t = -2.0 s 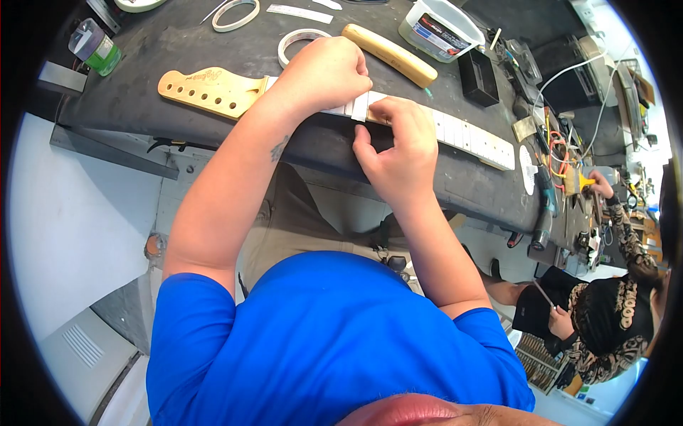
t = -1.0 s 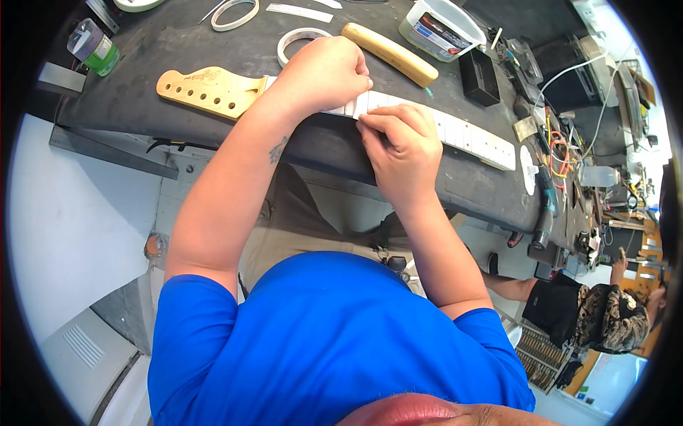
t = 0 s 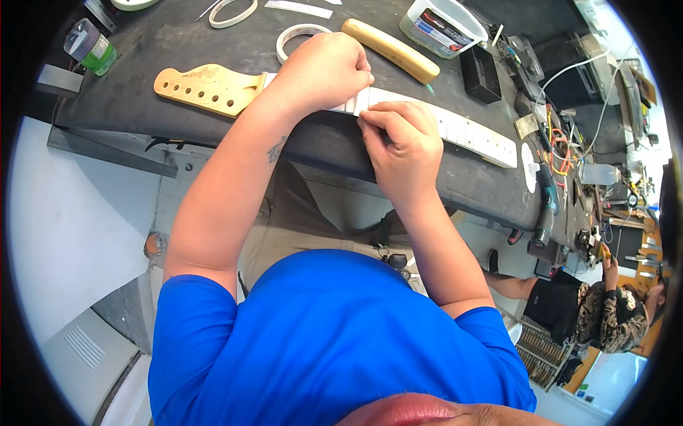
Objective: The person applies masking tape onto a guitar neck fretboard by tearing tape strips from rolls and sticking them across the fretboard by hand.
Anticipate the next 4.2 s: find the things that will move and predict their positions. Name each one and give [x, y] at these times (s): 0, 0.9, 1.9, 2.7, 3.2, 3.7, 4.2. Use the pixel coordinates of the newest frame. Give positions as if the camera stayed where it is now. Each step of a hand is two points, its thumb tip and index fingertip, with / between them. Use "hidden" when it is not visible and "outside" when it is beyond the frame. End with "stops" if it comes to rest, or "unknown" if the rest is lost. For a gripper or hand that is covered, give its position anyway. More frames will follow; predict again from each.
left hand: [364, 79]/[355, 76] [364, 80]/[354, 76] [365, 81]/[354, 75] [365, 81]/[354, 75] [366, 80]/[368, 74] [367, 82]/[349, 84] [360, 98]/[349, 93]
right hand: [364, 123]/[367, 118] [367, 129]/[373, 120] [367, 129]/[370, 124] [366, 127]/[366, 124] [368, 125]/[371, 123] [366, 131]/[370, 128] [371, 130]/[378, 129]

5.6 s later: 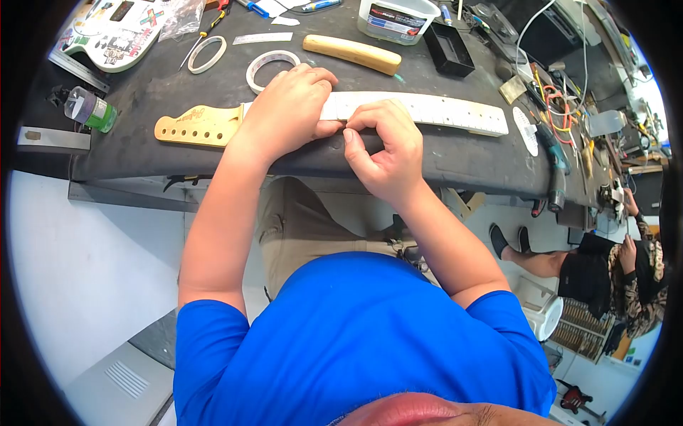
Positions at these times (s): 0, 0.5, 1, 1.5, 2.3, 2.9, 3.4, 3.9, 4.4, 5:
wide white masking tape roll: [272, 71] [272, 71] [274, 76] [318, 88] [325, 108] [338, 113] [296, 94] [306, 99] [264, 75] [264, 75]
torn strip of masking tape: hidden hidden hidden hidden hidden hidden [353, 102] [360, 104] [366, 106] [336, 105]
left hand: [334, 122]/[326, 92] [325, 126]/[315, 97] [257, 98]/[268, 85] [341, 123]/[341, 111] [345, 150]/[354, 122] [343, 144]/[346, 133] [315, 119]/[314, 114] [329, 123]/[333, 129] [337, 87]/[343, 91] [327, 81]/[326, 92]
right hand: [349, 134]/[354, 131] [355, 154]/[363, 150] [352, 156]/[360, 150] [355, 111]/[365, 91] [360, 131]/[372, 121] [373, 115]/[379, 109] [387, 107]/[394, 75] [338, 127]/[344, 121] [408, 88]/[372, 81] [372, 104]/[362, 85]

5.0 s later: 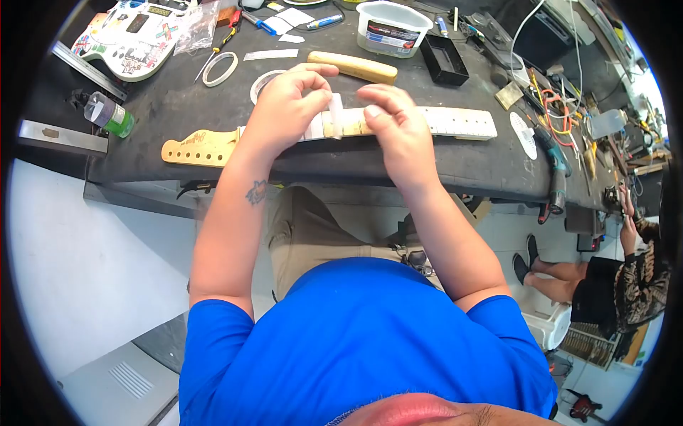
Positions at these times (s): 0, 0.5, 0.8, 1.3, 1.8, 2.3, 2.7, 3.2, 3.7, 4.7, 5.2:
wide white masking tape roll: [272, 89] [272, 89] [272, 89] [272, 89] [272, 89] [272, 89] [272, 89] [272, 89] [272, 89] [272, 89] [304, 85]
left hand: [327, 94]/[327, 103] [319, 104]/[319, 108] [319, 102]/[318, 105] [319, 102]/[318, 106] [317, 101]/[317, 104] [317, 102]/[316, 106] [317, 103]/[316, 107] [329, 118]/[329, 106] [331, 108]/[318, 116] [328, 139]/[324, 113] [297, 94]/[296, 93]
right hand: [367, 112]/[359, 96] [338, 141]/[331, 135] [338, 143]/[331, 136] [340, 144]/[332, 137] [339, 143]/[330, 136] [336, 149]/[331, 136] [334, 151]/[326, 125] [350, 148]/[348, 138] [346, 149]/[346, 141] [403, 138]/[401, 138] [396, 129]/[397, 121]

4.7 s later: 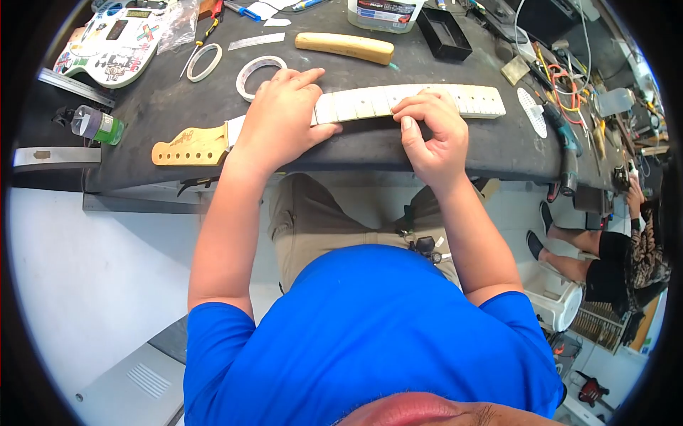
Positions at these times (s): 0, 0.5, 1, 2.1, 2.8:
wide white masking tape roll: [261, 79] [291, 70] [319, 97] [334, 116] [294, 96]
left hand: [322, 125]/[316, 97] [282, 80]/[282, 79] [333, 142]/[343, 105] [343, 144]/[347, 114] [306, 121]/[308, 110]
right hand: [404, 120]/[402, 120] [395, 111]/[396, 102] [355, 116]/[353, 101] [366, 124]/[375, 106] [386, 109]/[389, 82]

